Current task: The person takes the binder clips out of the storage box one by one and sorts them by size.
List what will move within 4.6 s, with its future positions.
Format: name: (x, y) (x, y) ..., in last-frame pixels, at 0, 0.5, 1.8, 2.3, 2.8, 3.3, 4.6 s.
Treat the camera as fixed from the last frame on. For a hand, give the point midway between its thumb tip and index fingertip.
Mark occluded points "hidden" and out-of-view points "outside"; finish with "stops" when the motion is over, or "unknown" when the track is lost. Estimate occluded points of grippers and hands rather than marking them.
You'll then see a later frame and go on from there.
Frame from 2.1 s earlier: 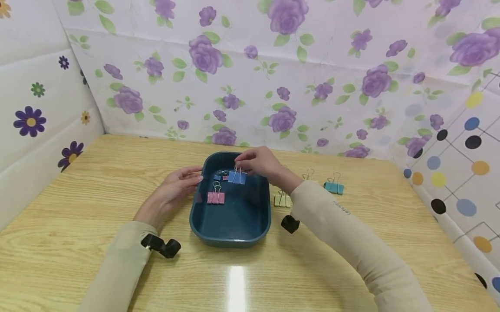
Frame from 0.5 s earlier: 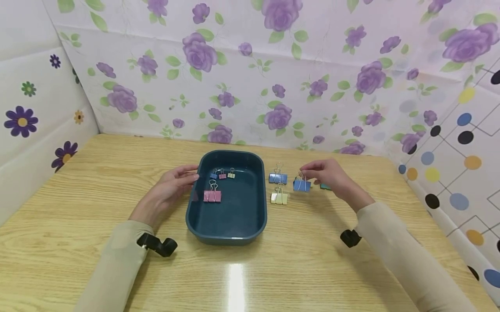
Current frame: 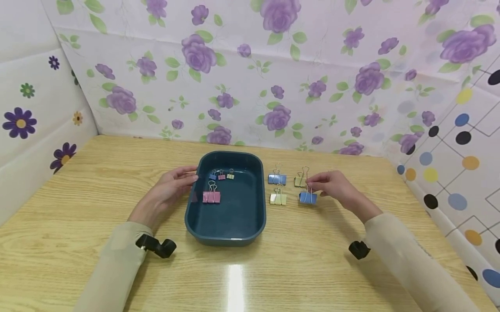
right hand: (303, 182) (302, 188) (274, 153) (235, 144) (217, 153) (213, 165) (209, 172)

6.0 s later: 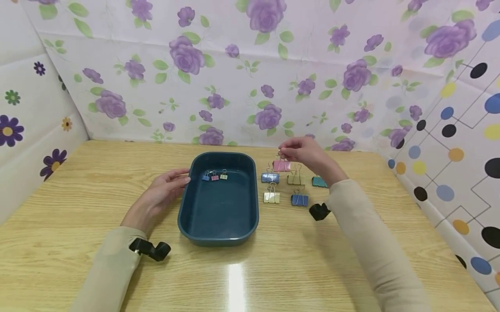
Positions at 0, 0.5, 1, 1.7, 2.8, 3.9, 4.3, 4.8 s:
medium pink binder clip: (282, 166) (302, 175) (320, 189) (325, 203) stops
right hand: (277, 151) (298, 160) (316, 174) (321, 187) (309, 151) (246, 130) (223, 137) (220, 152)

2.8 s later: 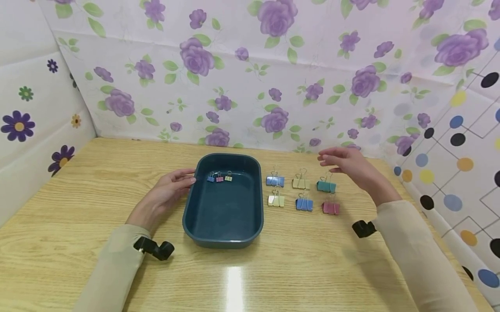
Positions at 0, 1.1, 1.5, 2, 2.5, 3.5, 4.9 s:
small yellow binder clip: (228, 179) (228, 179) (228, 179) (228, 179) (228, 179) (226, 183) (248, 177)
right hand: (316, 155) (253, 132) (230, 138) (226, 153) (226, 166) (225, 177) (245, 169)

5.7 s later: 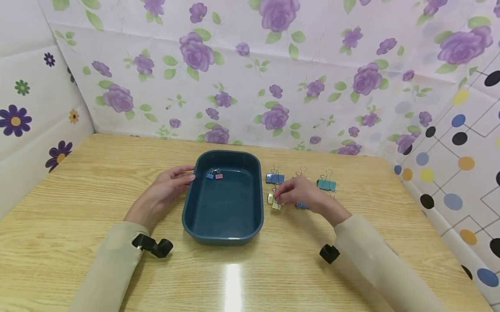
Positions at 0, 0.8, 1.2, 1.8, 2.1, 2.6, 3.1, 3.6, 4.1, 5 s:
small yellow binder clip: (277, 205) (277, 221) stops
right hand: (273, 198) (272, 213) (274, 197) (257, 149) (245, 140) (224, 144) (216, 156) (217, 164) (217, 168) (213, 162)

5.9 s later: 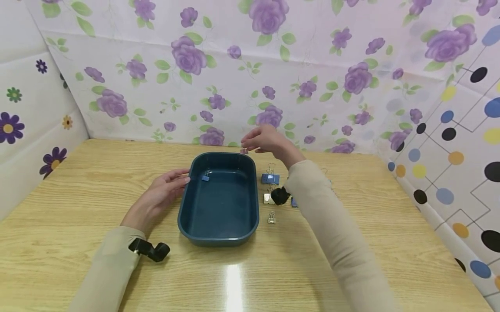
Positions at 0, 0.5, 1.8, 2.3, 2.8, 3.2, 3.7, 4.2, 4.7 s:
small pink binder clip: (244, 151) (264, 167) (302, 224) stops
right hand: (239, 144) (260, 161) (297, 215) (298, 208) (295, 168) (270, 156) (235, 140) (214, 141) (205, 159)

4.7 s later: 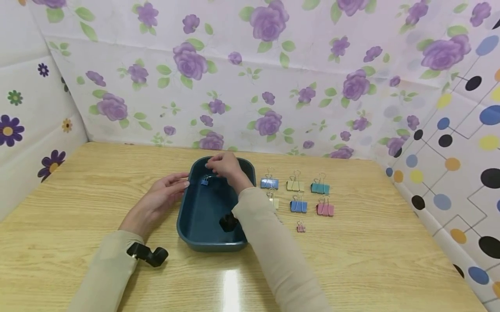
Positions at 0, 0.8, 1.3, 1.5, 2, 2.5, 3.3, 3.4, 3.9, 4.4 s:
small blue binder clip: (205, 182) (204, 182) (202, 184) (202, 183) (203, 170) (220, 163) (265, 185) (274, 191) (303, 208) (324, 226)
right hand: (204, 163) (203, 177) (202, 179) (200, 178) (202, 164) (216, 157) (264, 180) (269, 183) (298, 200) (318, 215)

